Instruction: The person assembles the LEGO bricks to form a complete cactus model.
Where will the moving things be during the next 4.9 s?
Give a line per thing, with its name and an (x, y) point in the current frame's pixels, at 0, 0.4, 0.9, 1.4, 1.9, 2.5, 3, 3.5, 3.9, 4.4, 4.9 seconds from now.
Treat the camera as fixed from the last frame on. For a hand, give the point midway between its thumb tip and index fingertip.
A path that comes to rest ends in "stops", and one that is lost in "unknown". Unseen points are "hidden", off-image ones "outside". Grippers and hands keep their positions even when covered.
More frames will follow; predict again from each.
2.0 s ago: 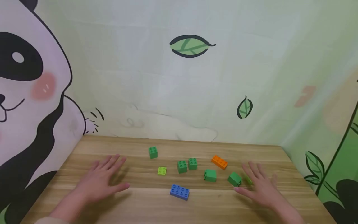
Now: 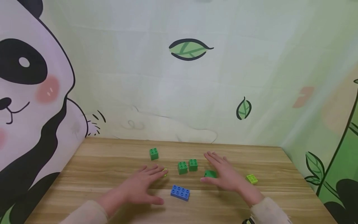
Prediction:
dark green square brick: (210, 174) (210, 174) (210, 174) (211, 176) (210, 177) (201, 177) (193, 179) (185, 185) (185, 187) stops
long blue brick: (180, 193) (180, 193) (180, 193) (180, 193) (180, 193) (180, 193) (172, 188) (164, 184) stops
left hand: (165, 179) (169, 182) (174, 184) (176, 185) (178, 185) (178, 186) (170, 182) (162, 178) stops
right hand: (199, 162) (200, 166) (201, 170) (201, 171) (201, 172) (196, 170) (190, 172) (183, 177) (182, 181) stops

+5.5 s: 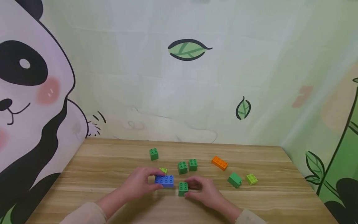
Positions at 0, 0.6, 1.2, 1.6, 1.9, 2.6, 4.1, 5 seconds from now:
long blue brick: (164, 181) (165, 181) (166, 181) (168, 180) (171, 180) (175, 181) (183, 182) (186, 184)
left hand: (163, 176) (164, 176) (165, 176) (167, 176) (169, 175) (173, 175) (180, 177) (184, 178)

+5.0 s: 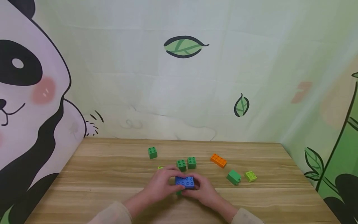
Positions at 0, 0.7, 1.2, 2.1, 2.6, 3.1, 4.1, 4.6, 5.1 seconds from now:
left hand: (183, 177) (180, 177) (177, 177) (178, 178) (178, 178) (177, 177) (161, 170) (160, 168) (164, 169)
right hand: (179, 178) (179, 178) (179, 178) (179, 178) (179, 178) (179, 178) (180, 178) (183, 178) (190, 177)

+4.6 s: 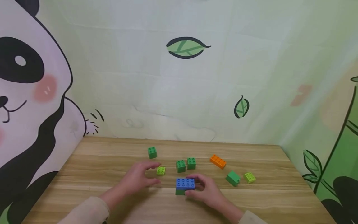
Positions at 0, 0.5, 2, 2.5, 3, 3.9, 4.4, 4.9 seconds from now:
lime green square brick: (249, 177) (249, 177) (249, 177) (249, 177) (249, 177) (249, 175) (249, 174) (247, 166)
left hand: (160, 168) (163, 169) (178, 179) (178, 180) unknown
right hand: (183, 178) (190, 177) (238, 166) (243, 169) (243, 171) (241, 171) (240, 170) (239, 163)

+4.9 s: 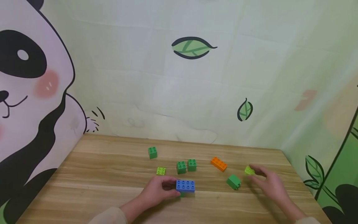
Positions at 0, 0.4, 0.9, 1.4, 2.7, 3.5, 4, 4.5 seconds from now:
lime green square brick: (249, 170) (233, 165) (207, 168) (189, 176) (182, 182) stops
right hand: (240, 166) (225, 162) (200, 165) (184, 172) (177, 177) (177, 179) (177, 178) (187, 174)

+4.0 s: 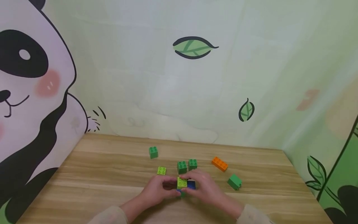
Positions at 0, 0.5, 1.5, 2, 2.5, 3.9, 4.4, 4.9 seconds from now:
long orange brick: (219, 164) (219, 164) (219, 164) (219, 164) (220, 164) (213, 159) (193, 165) (183, 173)
right hand: (177, 178) (188, 174) (214, 157) (214, 157) (213, 160) (208, 155) (191, 161) (182, 168)

